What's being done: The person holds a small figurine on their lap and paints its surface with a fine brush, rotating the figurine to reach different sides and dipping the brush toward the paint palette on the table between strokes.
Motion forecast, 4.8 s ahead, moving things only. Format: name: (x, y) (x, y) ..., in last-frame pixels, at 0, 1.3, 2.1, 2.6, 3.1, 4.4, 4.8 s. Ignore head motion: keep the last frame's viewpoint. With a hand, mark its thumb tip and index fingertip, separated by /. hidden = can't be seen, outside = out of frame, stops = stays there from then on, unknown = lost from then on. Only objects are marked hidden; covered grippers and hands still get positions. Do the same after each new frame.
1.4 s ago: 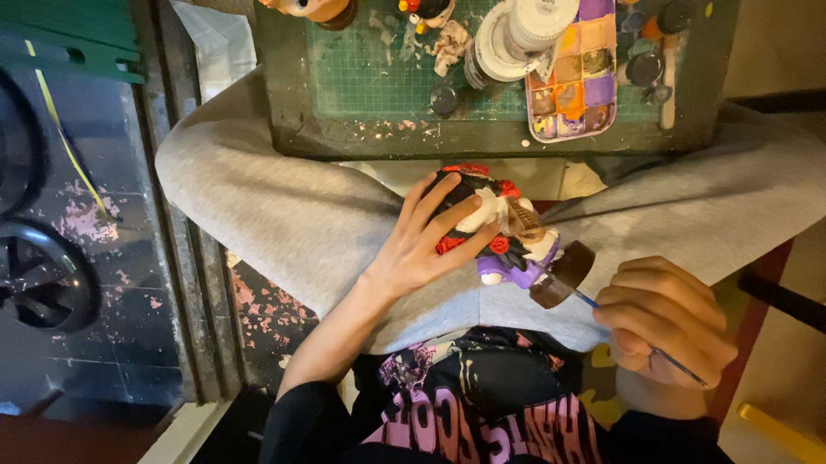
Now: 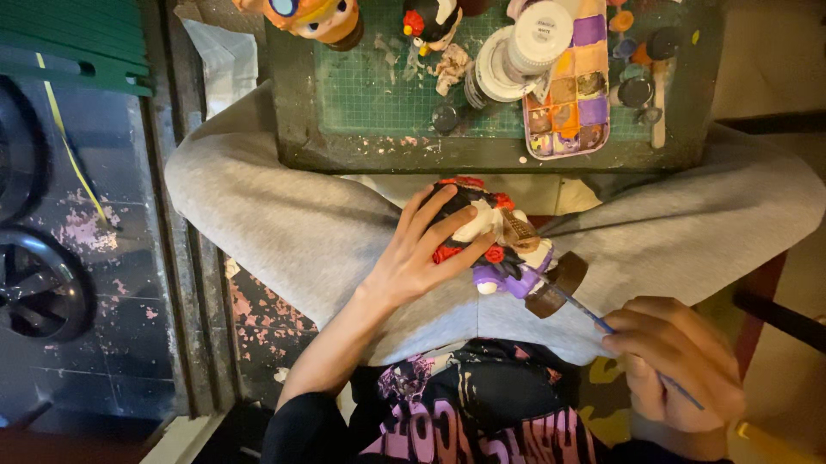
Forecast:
black-haired figurine with red roses and purple dress: (496, 242) (507, 234) (524, 237) (507, 233) (521, 199) (535, 44) outside
thin blue paintbrush: (622, 340) (667, 358) (711, 453) (707, 458) (721, 430) outside outside
left hand: (464, 257)/(490, 237) (467, 248)/(503, 231) (468, 245)/(515, 256) (453, 246)/(497, 254) (471, 208)/(512, 215) (458, 76)/(520, 14) outside
right hand: (622, 341)/(616, 329) (668, 345)/(658, 328) outside/(719, 447) outside/(712, 432) outside/(723, 403) outside outside

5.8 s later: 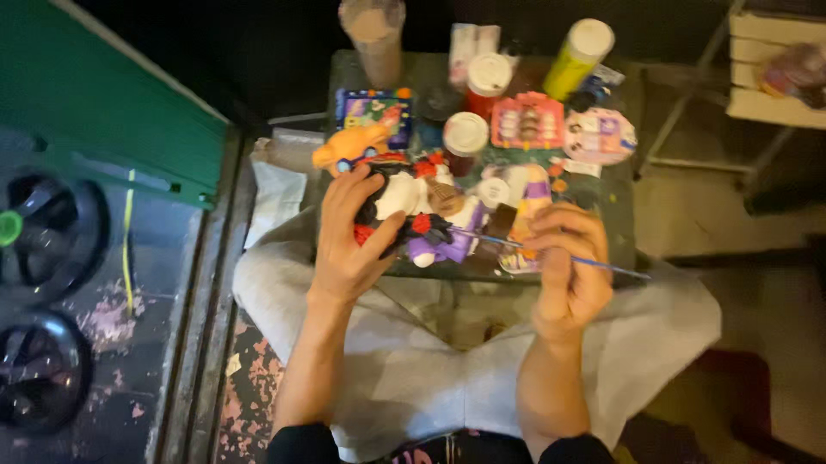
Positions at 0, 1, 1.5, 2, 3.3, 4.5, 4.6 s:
black-haired figurine with red roses and purple dress: (426, 211) (452, 238) (461, 244) (456, 246) (457, 265) stops
thin blue paintbrush: (547, 251) (595, 301) (588, 359) (586, 365) (565, 385) (570, 395) (564, 394)
left hand: (401, 227)/(402, 210) (423, 247)/(429, 238) (432, 255)/(439, 252) (428, 255)/(431, 253) (431, 267)/(434, 277) stops
right hand: (555, 245)/(534, 241) (590, 295)/(571, 287) (566, 353)/(561, 331) (555, 351)/(556, 338) (541, 380)/(543, 357) (555, 395)/(556, 366) (552, 390)/(553, 361)

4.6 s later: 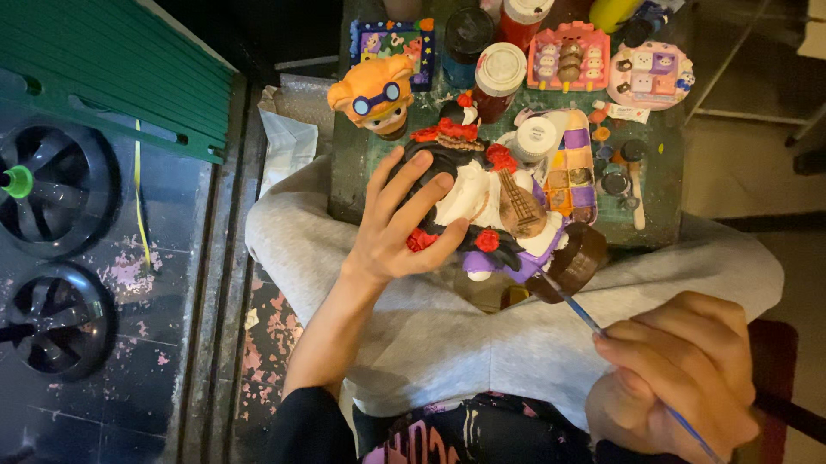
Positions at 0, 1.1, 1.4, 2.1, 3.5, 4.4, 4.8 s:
black-haired figurine with red roses and purple dress: (488, 211) (491, 213) (491, 212) (485, 215) (486, 219) (454, 219) (469, 213)
thin blue paintbrush: (630, 365) (636, 367) (626, 368) (668, 356) (663, 291) (595, 232) (613, 255)
left hand: (458, 215)/(465, 224) (459, 214)/(469, 226) (458, 218)/(468, 225) (454, 218)/(460, 228) (454, 222)/(460, 229) (415, 241)/(390, 182) (407, 196)/(376, 123)
right hand: (618, 360)/(613, 326) (607, 342)/(605, 322) (597, 339)/(597, 320) (633, 346)/(625, 316) (724, 292)/(694, 286) (612, 260)/(590, 234) (635, 290)/(611, 260)

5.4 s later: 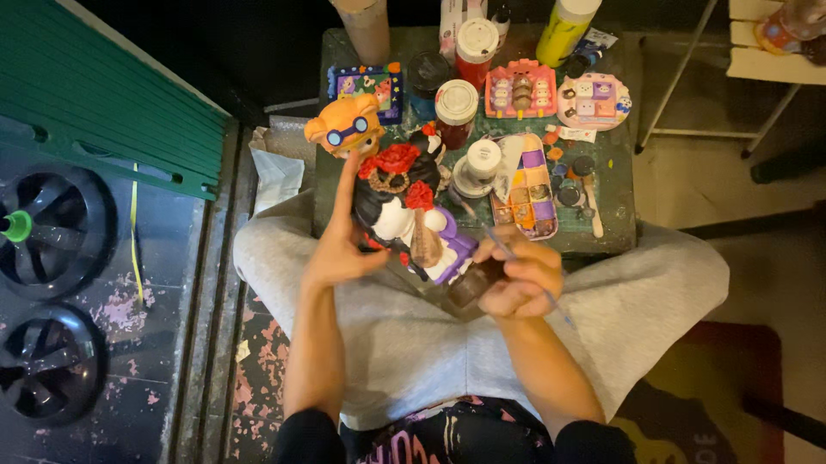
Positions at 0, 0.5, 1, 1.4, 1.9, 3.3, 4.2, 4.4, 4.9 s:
black-haired figurine with red roses and purple dress: (416, 222) (426, 221) (414, 229) (416, 220) (411, 218) (411, 220) (402, 218) (398, 219) (393, 222)
thin blue paintbrush: (514, 258) (535, 268) (564, 282) (555, 318) (530, 299) (513, 300) (510, 307) (520, 311) (620, 225)
left hand: (396, 253)/(349, 148) (374, 212)/(395, 149) (379, 220)/(376, 164) (385, 216)/(369, 167) (386, 214)/(363, 169) (381, 217)/(361, 170) (373, 214)/(353, 171) (370, 217)/(350, 172) (367, 219)/(346, 175)
right hand: (533, 288)/(518, 264) (544, 307)/(539, 278) (560, 317)/(563, 285) (556, 331)/(542, 297) (519, 304)/(515, 283) (499, 300)/(498, 282) (494, 297)/(496, 283) (513, 319)/(509, 293) (619, 217)/(605, 221)

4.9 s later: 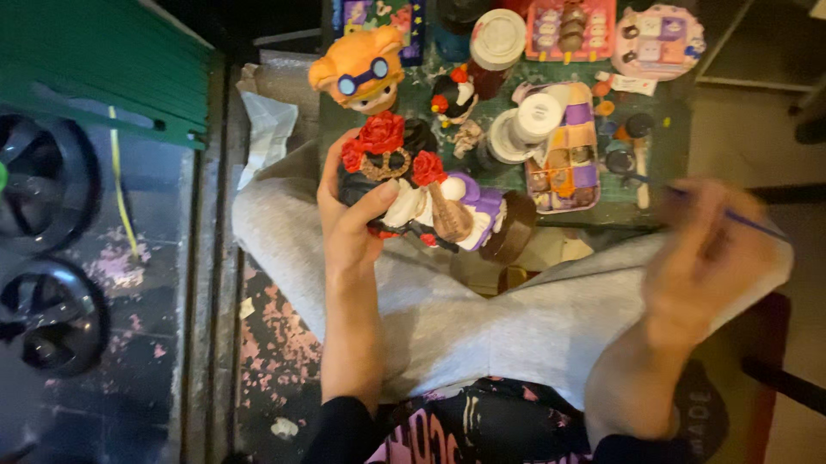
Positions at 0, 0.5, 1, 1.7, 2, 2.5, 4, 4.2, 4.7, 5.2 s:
black-haired figurine with red roses and purple dress: (423, 193) (461, 206) (456, 209) (454, 207) (459, 205) (462, 197) (454, 210) stops
thin blue paintbrush: (703, 204) (642, 190) (626, 191) (647, 195) (692, 232) (708, 320) (637, 324) (609, 350) (601, 354) (593, 345)
left hand: (393, 190)/(365, 131) (439, 202)/(409, 138) (434, 206)/(406, 139) (433, 204)/(404, 140) (439, 203)/(411, 138) (441, 196)/(410, 130) (427, 211)/(404, 134) stops
right hand: (706, 195)/(681, 197) (628, 178)/(628, 181) (609, 184)/(608, 185) (637, 187)/(628, 188) (699, 219)/(678, 215) (721, 351)/(687, 301) (667, 344)/(632, 322) (632, 377)/(606, 347) (590, 362)/(596, 349) (594, 357)/(591, 342)

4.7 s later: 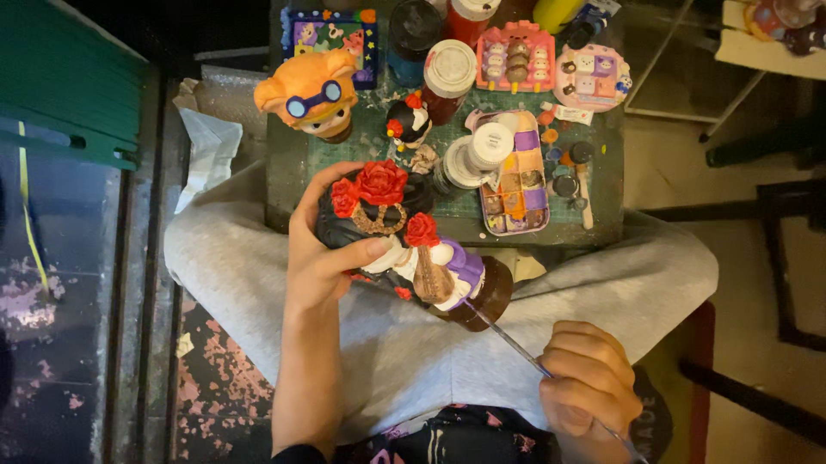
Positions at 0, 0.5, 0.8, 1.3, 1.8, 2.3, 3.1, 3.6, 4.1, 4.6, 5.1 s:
thin blue paintbrush: (555, 382) (548, 372) (549, 371) (551, 370) (606, 368) (604, 369) (584, 343) (570, 359) (555, 390) (555, 394) (539, 380)
left hand: (383, 247)/(359, 166) (383, 245)/(360, 166) (386, 244)/(362, 164) (384, 239)/(358, 162) (382, 248)/(359, 169) (368, 227)/(366, 171) (384, 231)/(375, 170) (388, 233)/(377, 172) (389, 236)/(376, 173) (397, 238)/(376, 175) (397, 234)/(376, 171)
right hand: (546, 392)/(551, 376) (549, 386)/(545, 369) (551, 388)/(544, 367) (572, 411)/(561, 373) (672, 403)/(620, 367) (644, 422)/(623, 378) (622, 370)/(580, 338) (569, 368)/(546, 335) (552, 419)/(536, 369) (554, 427)/(546, 374) (532, 409)/(531, 361)

